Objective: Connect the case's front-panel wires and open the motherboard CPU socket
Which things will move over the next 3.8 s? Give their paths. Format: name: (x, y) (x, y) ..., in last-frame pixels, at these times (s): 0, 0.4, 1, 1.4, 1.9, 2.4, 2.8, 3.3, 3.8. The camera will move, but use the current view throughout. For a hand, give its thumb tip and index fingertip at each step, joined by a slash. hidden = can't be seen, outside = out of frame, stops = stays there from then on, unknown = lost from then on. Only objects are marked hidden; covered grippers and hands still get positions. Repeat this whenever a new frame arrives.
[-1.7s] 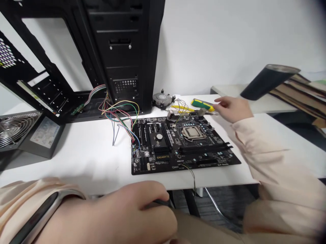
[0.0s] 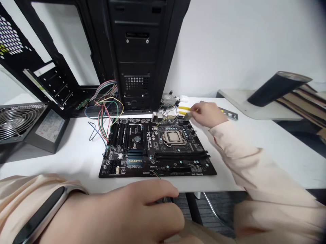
yellow-handled pliers: (190, 109) (189, 111) (189, 111) (194, 112) (190, 111) (200, 116) (211, 122) stops
black motherboard: (155, 148) (155, 148) (155, 148) (155, 148) (155, 145) (156, 144) (157, 146) (157, 150) (149, 141)
right hand: (193, 112)/(190, 112) (192, 114)/(189, 113) (192, 115)/(192, 116) (193, 111)/(194, 111) (192, 110)/(188, 107) (174, 107)/(174, 110) (177, 101)/(173, 99) (186, 101)/(183, 100) (182, 107)/(181, 104)

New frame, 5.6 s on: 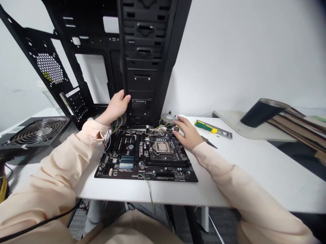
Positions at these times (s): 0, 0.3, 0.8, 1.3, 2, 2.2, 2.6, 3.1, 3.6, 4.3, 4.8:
left hand: (131, 93)/(133, 94) (128, 95)/(131, 96) (126, 95)/(128, 97) (128, 97)/(124, 100) (132, 199)/(138, 187) (128, 206)/(134, 207) (144, 235)/(128, 233) (131, 175)/(134, 163) (130, 173)/(134, 152) (139, 154)/(139, 133) (138, 149)/(135, 131)
right hand: (174, 131)/(171, 122) (176, 131)/(173, 122) (170, 135)/(171, 124) (172, 135)/(173, 123) (169, 140)/(168, 127) (169, 140)/(168, 127) (170, 138)/(169, 126) (167, 140)/(166, 130) (167, 139)/(166, 130) (168, 142)/(166, 129) (169, 142)/(167, 129)

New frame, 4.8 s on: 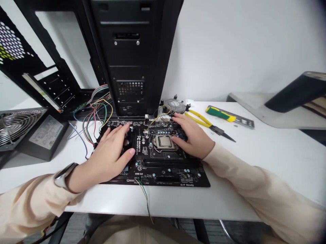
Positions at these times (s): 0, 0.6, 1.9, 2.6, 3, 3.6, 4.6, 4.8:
left hand: (132, 148)/(128, 125) (142, 144)/(144, 128) (149, 149)/(150, 132) (162, 203)/(174, 223) (159, 210)/(164, 228) (164, 208)/(158, 225) (162, 205)/(159, 218) (161, 205)/(157, 218)
right hand: (172, 136)/(171, 120) (184, 128)/(179, 122) (182, 140)/(187, 144) (169, 236)/(167, 230) (158, 231)/(158, 227) (163, 227)/(158, 227) unknown

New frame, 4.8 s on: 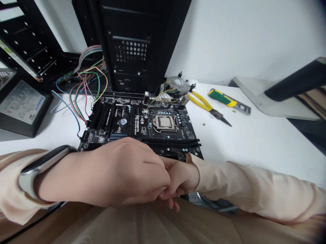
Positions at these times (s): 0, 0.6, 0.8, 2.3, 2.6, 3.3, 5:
left hand: (163, 181)/(157, 192) (164, 178)/(170, 191) (162, 174)/(171, 189) (147, 184)/(170, 187) (143, 182)/(164, 177) (147, 179)/(159, 178) (152, 220)/(151, 214)

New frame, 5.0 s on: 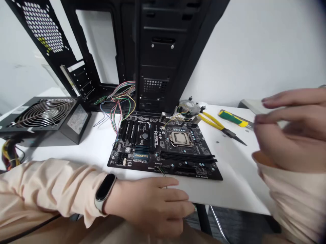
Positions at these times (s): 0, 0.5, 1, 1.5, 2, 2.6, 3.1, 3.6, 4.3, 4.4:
left hand: (179, 226)/(175, 223) (179, 238)/(172, 227) (176, 223)/(175, 219) (173, 211)/(187, 207) (173, 211)/(187, 207) (173, 210)/(179, 205) (167, 195)/(183, 165) (167, 154)/(171, 131) (173, 166)/(172, 139) (174, 166)/(171, 140)
right hand: (256, 118)/(258, 126) (227, 118)/(224, 119) (219, 120)/(217, 123) (223, 119)/(219, 121) (223, 119)/(219, 120) (220, 121)/(215, 124) (215, 121)/(208, 121) (203, 125)/(198, 120) (177, 160)/(174, 149) (176, 161)/(172, 150)

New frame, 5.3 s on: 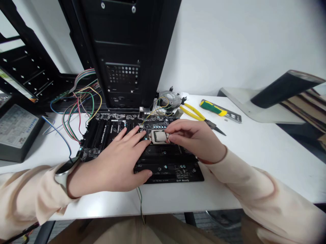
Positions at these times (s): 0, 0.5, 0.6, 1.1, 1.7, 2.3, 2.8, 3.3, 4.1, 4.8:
square silver CPU chip: (160, 136) (160, 136) (160, 136) (160, 136) (160, 136) (160, 136) (161, 139) (173, 128) (187, 116) (189, 122)
metal CPU socket load plate with lever: (160, 137) (160, 137) (160, 136) (166, 135) (176, 134) (175, 136) (177, 136) stops
left hand: (149, 171)/(150, 141) (146, 175)/(151, 143) (147, 175)/(150, 144) (148, 172)/(148, 143) (146, 170)/(148, 143) (146, 169)/(147, 143) (147, 169)/(148, 142) (146, 169)/(149, 144) (143, 167)/(146, 143) (143, 169)/(146, 144)
right hand: (166, 137)/(166, 135) (161, 136)/(161, 125) (162, 135)/(161, 125) (182, 131)/(177, 121) (182, 134)/(174, 123) (175, 129)/(171, 127) (162, 144)/(156, 137) (175, 128)/(172, 117) (187, 115)/(187, 107) (190, 120)/(184, 114)

